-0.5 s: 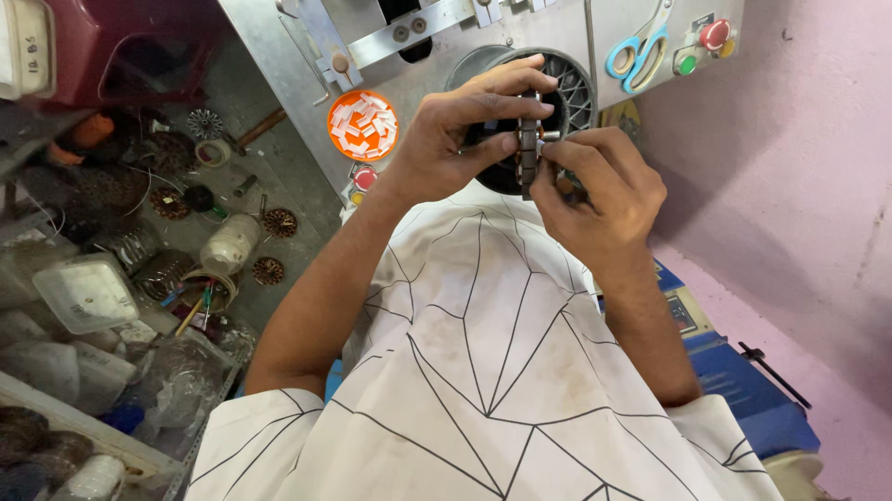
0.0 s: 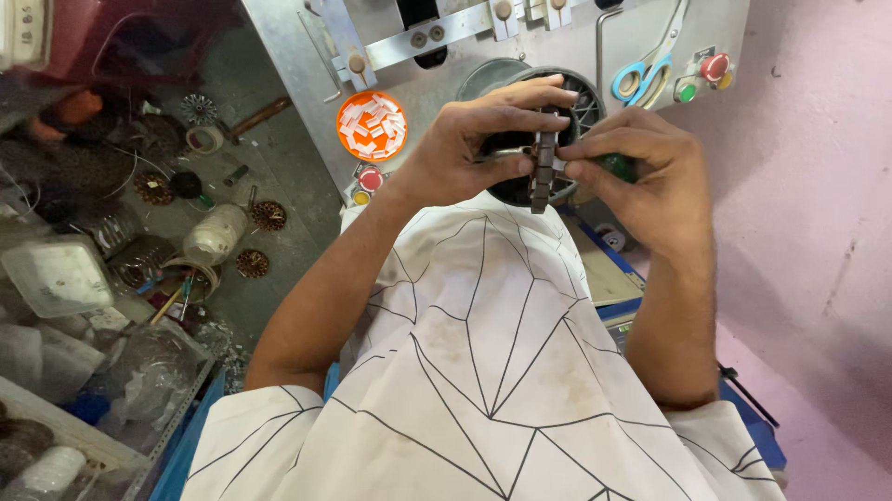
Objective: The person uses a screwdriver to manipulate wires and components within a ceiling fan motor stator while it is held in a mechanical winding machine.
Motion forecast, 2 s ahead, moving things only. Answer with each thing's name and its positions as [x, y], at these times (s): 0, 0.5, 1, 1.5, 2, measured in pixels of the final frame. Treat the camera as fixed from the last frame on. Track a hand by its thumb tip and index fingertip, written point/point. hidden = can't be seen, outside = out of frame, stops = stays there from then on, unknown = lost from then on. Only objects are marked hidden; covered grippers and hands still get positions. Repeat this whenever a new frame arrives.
ceiling fan motor stator: [544, 157] [541, 160] [513, 129] [573, 131] [528, 132]
green-handled screwdriver: [617, 167] [600, 145] [628, 21] [576, 59] [576, 59]
left hand: [536, 167]/[559, 124] [530, 171]/[550, 122] [473, 114]/[493, 69] [519, 125]/[564, 76] [482, 120]/[493, 74]
right hand: [566, 168]/[569, 148] [557, 161]/[570, 136] [618, 30]/outside [578, 145]/[595, 115] [522, 141]/[550, 111]

